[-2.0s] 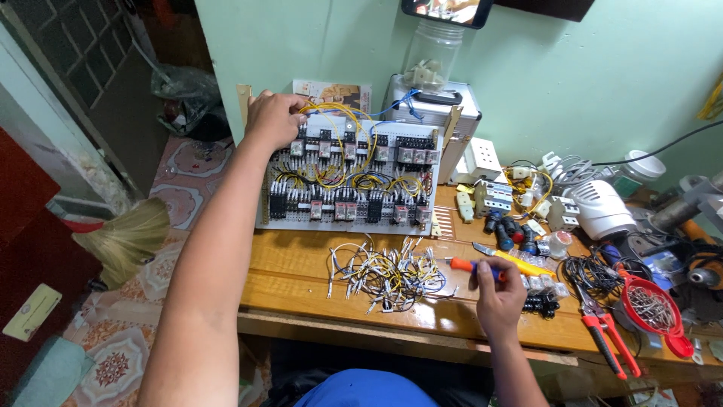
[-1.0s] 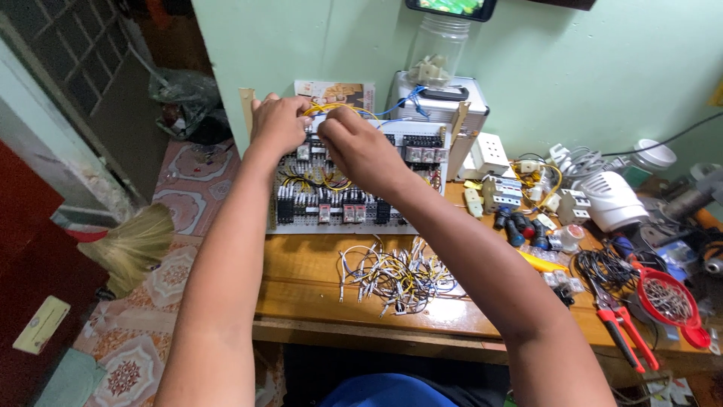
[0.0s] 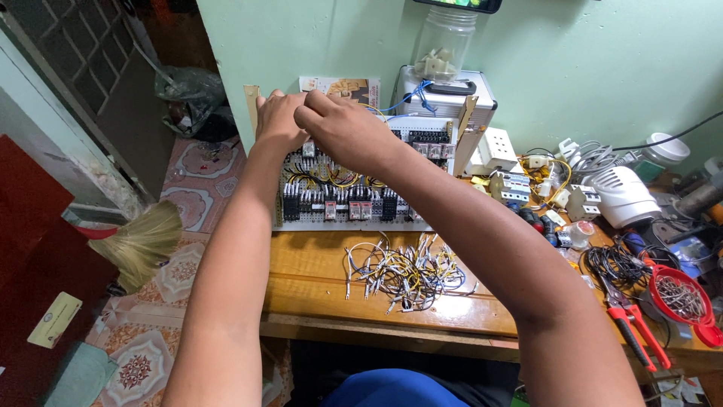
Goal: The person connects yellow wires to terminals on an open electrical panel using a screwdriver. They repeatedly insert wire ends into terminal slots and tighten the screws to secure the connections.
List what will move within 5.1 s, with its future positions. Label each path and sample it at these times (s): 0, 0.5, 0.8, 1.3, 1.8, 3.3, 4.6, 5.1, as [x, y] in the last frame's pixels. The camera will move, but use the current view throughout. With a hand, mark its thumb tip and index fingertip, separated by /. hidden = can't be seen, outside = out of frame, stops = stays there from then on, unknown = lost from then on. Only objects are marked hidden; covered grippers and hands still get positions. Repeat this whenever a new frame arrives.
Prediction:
bunch of yellow and blue jumper wires: [364, 106] [363, 107] [353, 103] [355, 105] [355, 105] [354, 103] [349, 102] [347, 102]
left hand: [306, 120]/[307, 117] [307, 119]/[307, 119] [307, 126]/[306, 120] [310, 122]/[298, 120] [314, 119]/[300, 120] [308, 103]/[308, 111] [310, 127]/[306, 118] [308, 122]/[307, 116]
right hand: [313, 124]/[306, 120] [312, 125]/[301, 119] [309, 144]/[297, 127] [297, 132]/[291, 121] [300, 129]/[275, 120] [303, 132]/[286, 118] [294, 140]/[292, 109] [310, 131]/[315, 130]

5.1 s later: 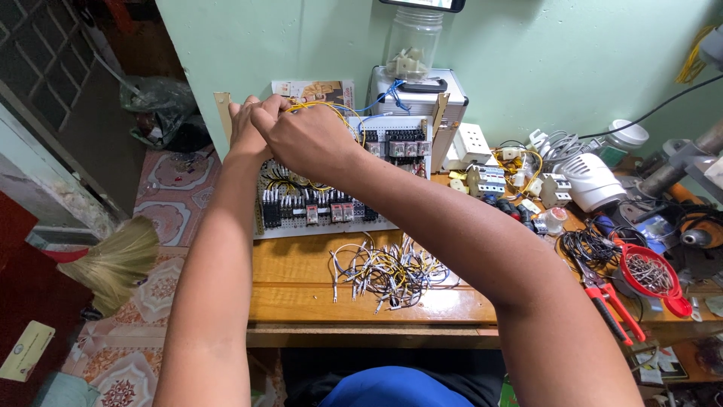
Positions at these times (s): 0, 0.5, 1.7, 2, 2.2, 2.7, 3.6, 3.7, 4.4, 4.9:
bunch of yellow and blue jumper wires: [320, 104] [332, 106] [338, 107] [319, 104] stops
left hand: [282, 126]/[280, 120] [278, 129]/[280, 121] [279, 122]/[279, 118] [280, 123]/[283, 114] [281, 125]/[281, 112] [285, 118]/[274, 118] [286, 117]/[280, 114] [282, 116]/[282, 114] [278, 111]/[284, 108] [277, 119]/[281, 112]
right hand: [283, 134]/[288, 133] [275, 132]/[276, 123] [274, 135]/[267, 109] [270, 142]/[268, 118] [274, 139]/[267, 123] [273, 137]/[256, 127] [275, 140]/[260, 139] [275, 139]/[260, 139] [271, 143]/[259, 146] [275, 138]/[254, 142]

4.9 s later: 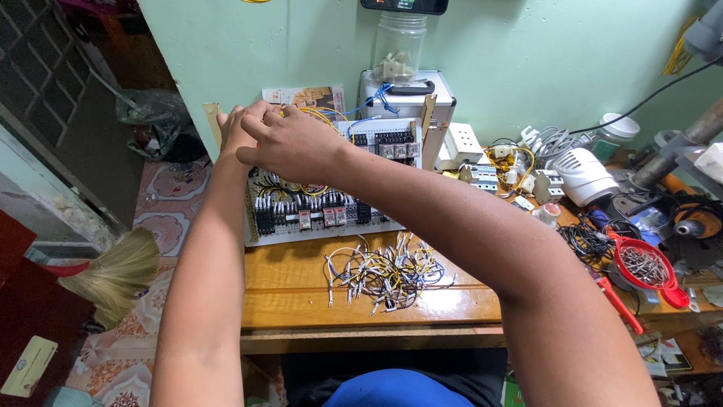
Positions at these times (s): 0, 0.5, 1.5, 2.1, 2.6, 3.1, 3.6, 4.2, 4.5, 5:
left hand: [270, 127]/[274, 120] [270, 122]/[272, 115] [271, 105]/[268, 113] [271, 111]/[267, 117] [273, 112]/[264, 123] [277, 113]/[265, 118] [276, 109]/[265, 120] [277, 115]/[269, 118] [276, 119]/[268, 123] [272, 127]/[273, 120]
right hand: [267, 146]/[246, 150] [264, 151]/[248, 152] [262, 139]/[249, 133] [267, 137]/[248, 129] [264, 134]/[241, 126] [265, 136]/[246, 128] [265, 135]/[251, 129] [266, 131]/[256, 125] stops

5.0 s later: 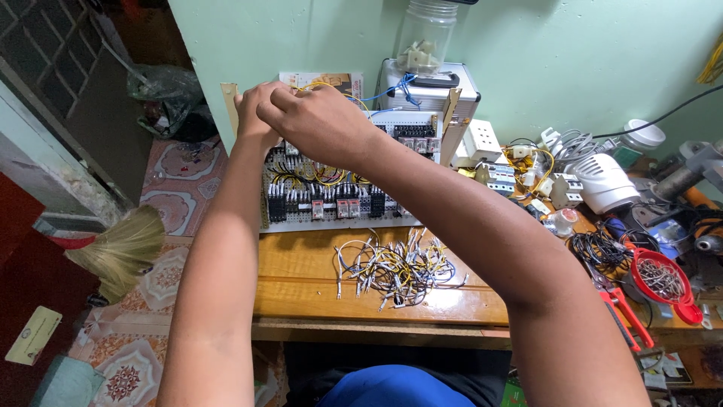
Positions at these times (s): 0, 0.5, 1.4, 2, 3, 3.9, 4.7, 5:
left hand: [288, 112]/[289, 104] [287, 113]/[291, 100] [292, 105]/[294, 97] [295, 95]/[297, 95] [301, 102]/[299, 96] [292, 91]/[289, 87] [292, 97]/[291, 90] [295, 99]/[290, 91]
right hand: [286, 113]/[274, 109] [285, 116]/[275, 111] [277, 131]/[279, 125] [270, 137]/[258, 126] [279, 151]/[261, 138] [269, 135]/[267, 121] [286, 129]/[272, 116] [282, 127]/[272, 117]

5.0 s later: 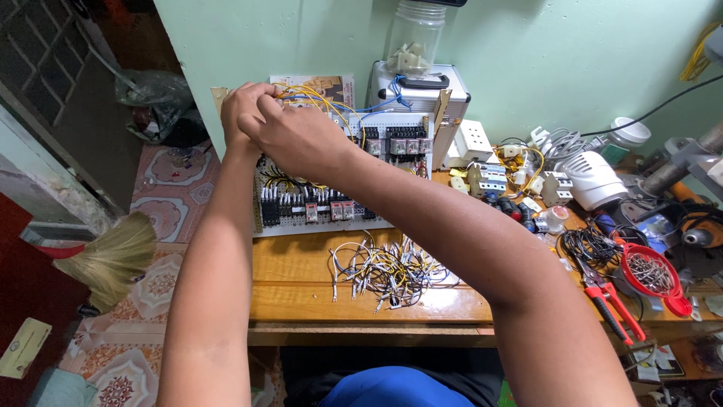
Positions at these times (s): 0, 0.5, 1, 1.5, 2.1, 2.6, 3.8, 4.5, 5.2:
orange and blue screwdriver: hidden hidden hidden hidden [441, 191] [485, 277] [462, 276] stops
bunch of yellow and blue jumper wires: [312, 95] [312, 95] [315, 94] [314, 94] [317, 96] [334, 88] [476, 44] [410, 221] [400, 229]
left hand: [284, 103]/[279, 94] [286, 100]/[280, 93] [280, 94]/[280, 89] [283, 103]/[280, 94] [283, 98]/[284, 96] [289, 81]/[297, 75] outside [373, 226]/[378, 221] [361, 251]/[362, 236]
right hand: [270, 131]/[260, 121] [276, 142]/[260, 128] [265, 125]/[241, 116] [272, 126]/[264, 123] [455, 191]/[465, 176] [501, 280]/[505, 271] [479, 277]/[479, 268] stops

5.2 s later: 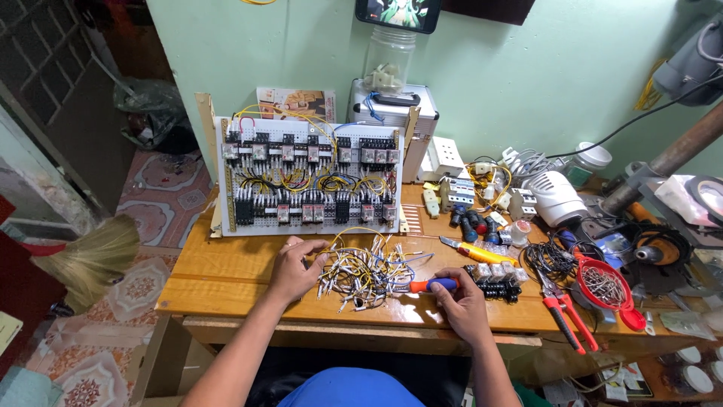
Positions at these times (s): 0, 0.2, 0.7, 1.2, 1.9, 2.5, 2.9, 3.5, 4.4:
orange and blue screwdriver: [419, 286] [420, 286] [420, 286] [429, 285] [432, 288] [432, 289] [432, 290] [446, 287] [287, 175]
bunch of yellow and blue jumper wires: [359, 236] [355, 236] [348, 242] [336, 249] stops
left hand: [326, 257]/[328, 244] [326, 258]/[326, 243] [327, 253]/[323, 240] [284, 226]/[280, 217] [226, 187]/[210, 177] [213, 192]/[206, 185] [205, 197]/[208, 195] [209, 208]/[209, 204] [260, 143]/[253, 141]
right hand: [434, 286]/[436, 279] [434, 286]/[436, 279] [436, 284]/[436, 277] [445, 282]/[445, 274] [449, 287]/[451, 277] [448, 289]/[451, 279] [449, 288]/[451, 280] [464, 286]/[470, 282] [293, 186]/[291, 175]

